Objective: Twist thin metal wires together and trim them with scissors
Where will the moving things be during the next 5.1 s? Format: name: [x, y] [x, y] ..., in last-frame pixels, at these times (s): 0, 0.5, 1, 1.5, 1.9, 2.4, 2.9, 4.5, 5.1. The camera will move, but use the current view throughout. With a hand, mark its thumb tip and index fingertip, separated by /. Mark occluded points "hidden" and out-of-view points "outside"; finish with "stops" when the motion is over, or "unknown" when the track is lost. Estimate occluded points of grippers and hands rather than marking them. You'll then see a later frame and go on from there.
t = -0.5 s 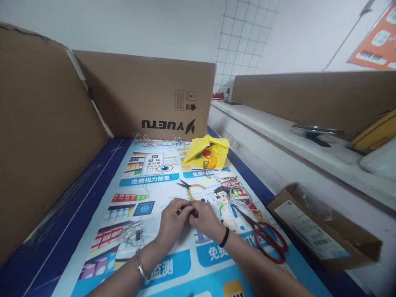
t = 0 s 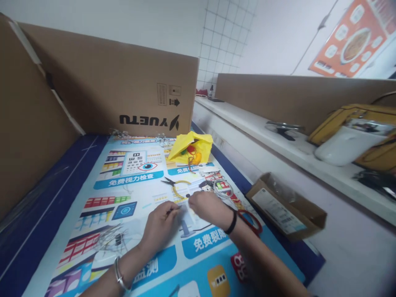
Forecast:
red-handled scissors: [243, 216] [237, 217] [239, 214] [235, 209] [233, 206] [235, 202] [235, 204] [240, 204] [239, 204]
small bunch of thin metal wires: [183, 202] [175, 204] [190, 203] [215, 199] [215, 197] [216, 197] [217, 197] [222, 196] [222, 194]
left hand: [176, 209]/[178, 213] [175, 208]/[172, 213] [188, 208]/[185, 212] [216, 204]/[212, 204] [216, 204]/[212, 203] [215, 204]/[213, 203] [217, 204]/[213, 203] [223, 204]/[221, 203] [224, 203]/[223, 202]
right hand: [194, 203]/[195, 207] [240, 220]/[239, 215] [245, 224]/[236, 210] [230, 208]/[232, 209] [227, 206]/[229, 207] [228, 202]/[231, 205] [228, 205]/[229, 206] [231, 206]/[236, 207] [229, 204]/[234, 208]

